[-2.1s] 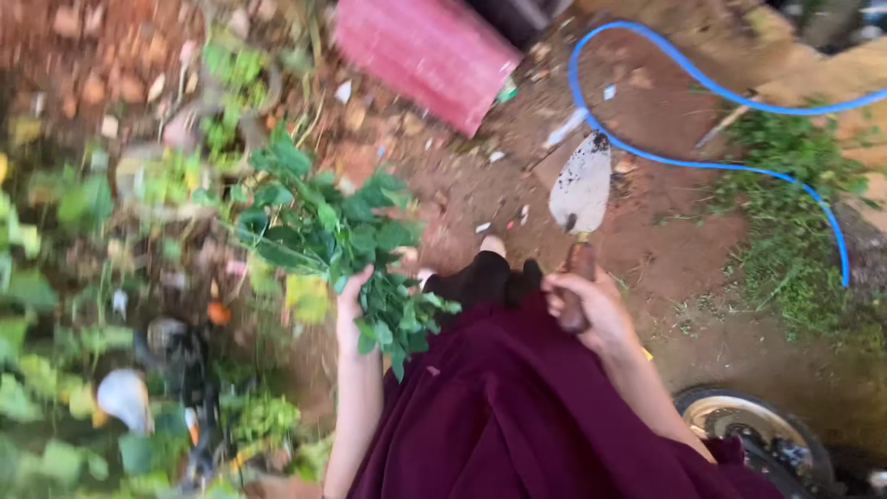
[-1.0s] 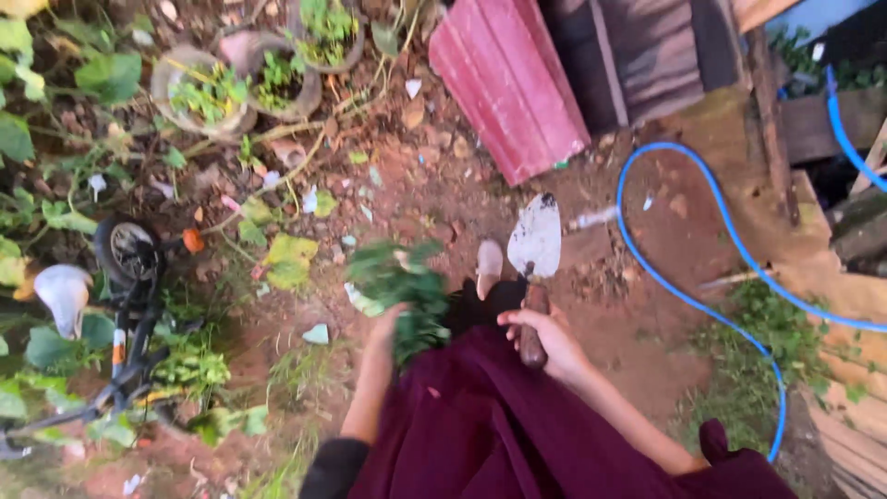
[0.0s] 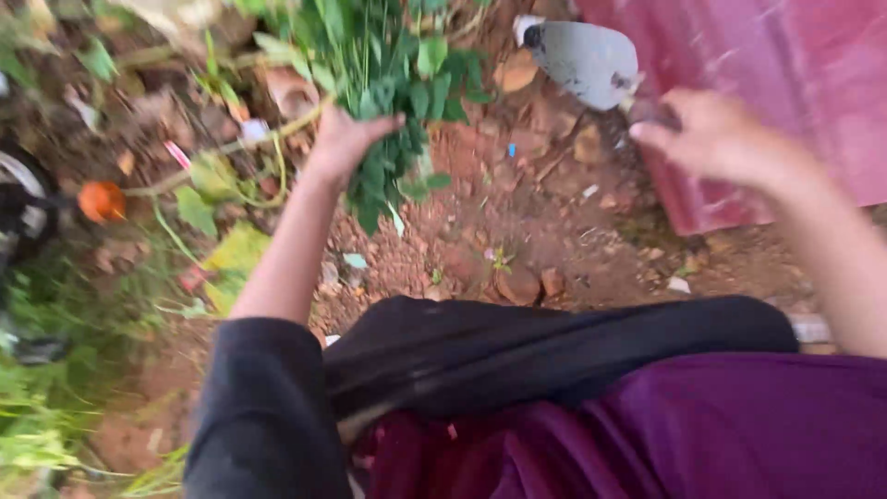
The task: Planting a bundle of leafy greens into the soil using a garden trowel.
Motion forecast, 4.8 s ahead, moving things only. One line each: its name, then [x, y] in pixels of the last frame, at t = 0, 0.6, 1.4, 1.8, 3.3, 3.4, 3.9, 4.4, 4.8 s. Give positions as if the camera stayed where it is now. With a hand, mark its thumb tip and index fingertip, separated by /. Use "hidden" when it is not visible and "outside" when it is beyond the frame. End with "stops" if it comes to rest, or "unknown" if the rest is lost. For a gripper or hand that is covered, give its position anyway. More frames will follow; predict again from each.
bundle of leafy greens: [381, 83] [402, 100] [403, 59] [427, 43] [339, 87] [338, 95] [316, 111] [255, 132] [309, 127]
garden trowel with wooden handle: [621, 91] [576, 146] [594, 130] hidden [569, 60] [567, 53] [511, 72] [453, 88] [445, 97]
left hand: [399, 119]/[365, 90] [415, 142]/[406, 115] [419, 115]/[403, 88] [439, 108]/[430, 88] [380, 117]/[355, 110] [375, 127]/[348, 120] [355, 136]/[333, 133] [304, 161]/[273, 158] [342, 198]/[315, 189]
right hand: [632, 135]/[659, 136] [608, 159]/[609, 169] [622, 163]/[622, 145] [606, 173]/[616, 124] [598, 100]/[585, 70] [599, 92]/[584, 64] [558, 100]/[536, 79] [485, 97]/[487, 91] [466, 81]/[469, 77]

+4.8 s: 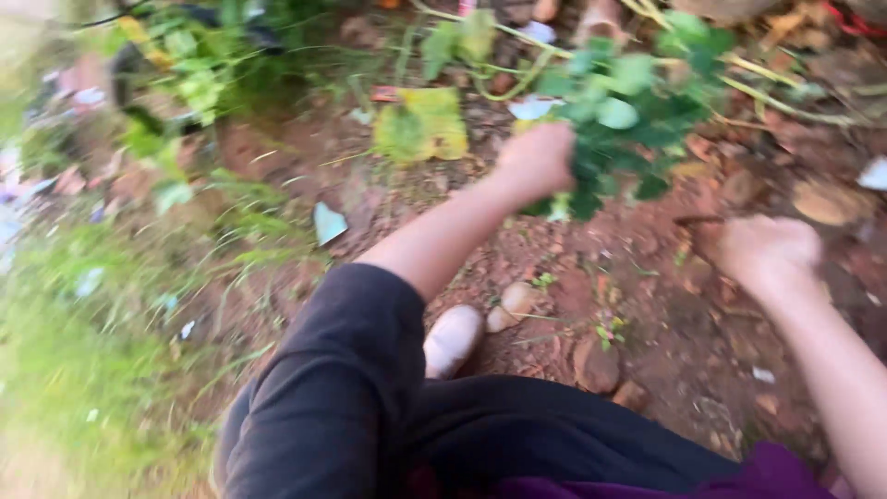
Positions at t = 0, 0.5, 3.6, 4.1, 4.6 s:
bundle of leafy greens: [624, 118] [639, 128] [656, 91] [649, 98] [641, 105]
garden trowel with wooden handle: [704, 233] hidden [690, 267] [694, 245] [705, 206]
left hand: [564, 182]/[559, 155] [566, 170]/[569, 131] [675, 76]/[663, 53] unknown
right hand: [740, 243]/[741, 246] [766, 263]/[768, 273] [666, 319]/[691, 285] [680, 291]/[691, 275] [715, 244]/[715, 257]

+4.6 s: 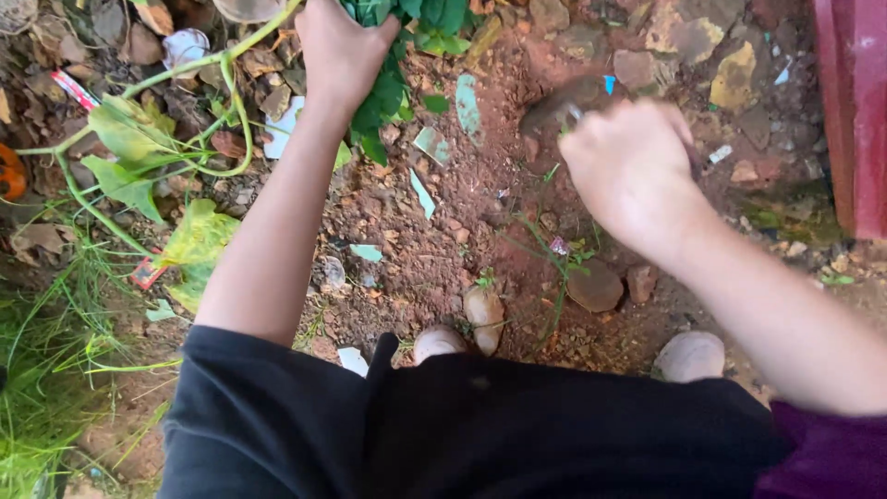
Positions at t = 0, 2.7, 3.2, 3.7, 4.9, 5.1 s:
bundle of leafy greens: [391, 49] hidden hidden [444, 57] [451, 59] [452, 54]
garden trowel with wooden handle: [571, 116] [599, 182] [619, 160] [590, 168] [617, 149] [597, 147]
right hand: [621, 152]/[632, 162] [627, 236]/[611, 194] [634, 206]/[635, 180] [622, 223]/[608, 179] [657, 198]/[639, 162] [627, 206]/[627, 190]

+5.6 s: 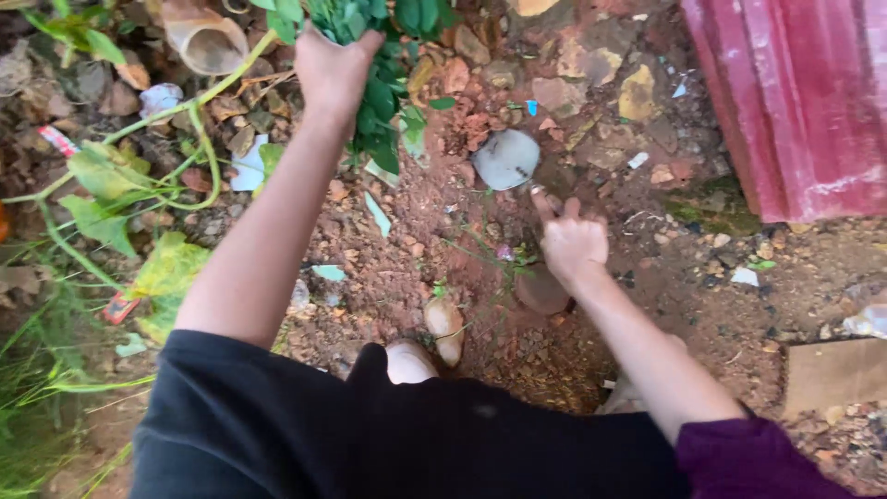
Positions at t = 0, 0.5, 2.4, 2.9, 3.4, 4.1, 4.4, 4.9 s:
bundle of leafy greens: [374, 49] [397, 59] hidden hidden hidden outside outside outside
garden trowel with wooden handle: [528, 182] [532, 179] [522, 172] [535, 175] [514, 159] [527, 173] [497, 165] [524, 158]
left hand: [375, 36]/[346, 27] [394, 28]/[356, 14] unknown
right hand: [555, 224]/[541, 189] [541, 219]/[539, 192] [552, 212]/[545, 189] [546, 215]/[548, 188] [547, 210]/[544, 189] [556, 217]/[549, 191] [527, 203]/[532, 196] [573, 190]/[571, 167]

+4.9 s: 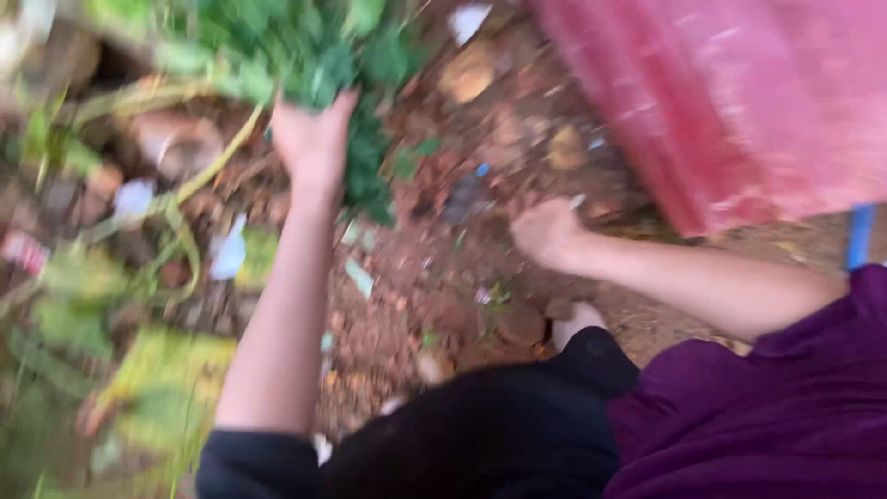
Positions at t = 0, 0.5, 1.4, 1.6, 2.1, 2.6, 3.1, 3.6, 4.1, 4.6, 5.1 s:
bundle of leafy greens: [322, 69] [326, 160] [291, 191] [316, 198] [323, 191] [345, 170] [363, 156] [363, 153] [369, 158] [361, 158] [371, 155]
garden trowel with wooden handle: [482, 205] [504, 203] [505, 196] [502, 203] [538, 192] [669, 129] [614, 157] [600, 191] [597, 207] [603, 177] [587, 209]
left hand: [350, 93]/[320, 78] [343, 158]/[316, 154] [323, 200]/[307, 208] [336, 194]/[322, 193] [345, 182]/[334, 179] [370, 171]/[342, 164] [391, 166]/[366, 160] [399, 163]/[372, 156] [407, 169]/[389, 165] [390, 168]/[363, 161] [404, 169]/[368, 161]
right hand: [528, 227]/[522, 208] [547, 224]/[542, 208] [526, 229]/[523, 228] [526, 211]/[520, 223] [567, 194]/[565, 200] [680, 183]/[699, 151] [650, 190]/[630, 162] [624, 240]/[618, 198] [605, 237]/[607, 210] [619, 211]/[639, 204] [603, 246]/[609, 229]

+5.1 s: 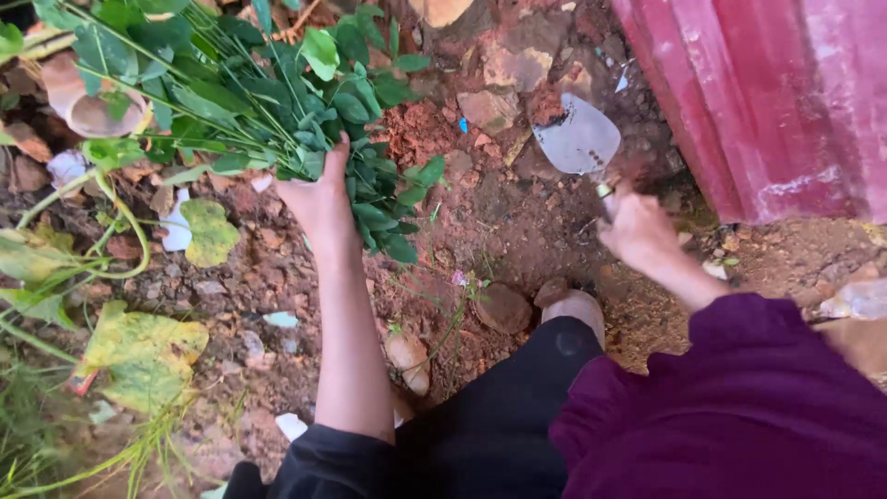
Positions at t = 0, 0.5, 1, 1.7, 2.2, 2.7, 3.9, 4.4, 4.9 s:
bundle of leafy greens: [298, 122] [306, 126] [301, 127] [288, 131] [287, 129] [276, 140] [266, 149] [401, 154] [429, 166]
garden trowel with wooden handle: [596, 173] [581, 183] [581, 178] [609, 55] [639, 56] [633, 96] [517, 216] [534, 267] [534, 267]
reddish-tan rock: [516, 62] [516, 62] [519, 53] [531, 11] [531, 11] [531, 11] hidden hidden hidden
left hand: [341, 139]/[299, 127] [349, 146]/[322, 133] [345, 143]/[316, 130] [334, 149]/[308, 138] [340, 149]/[317, 137] [328, 162]/[303, 152] [308, 174]/[275, 156] [422, 196]/[411, 165] [466, 218]/[444, 167]
right hand: [611, 222]/[622, 199] [574, 234]/[585, 217] [558, 237]/[567, 227] [602, 126]/[609, 115] [623, 122]/[640, 111] [629, 160]/[647, 166] [566, 247]/[574, 227] [549, 215]/[550, 216] [501, 213]/[493, 201]

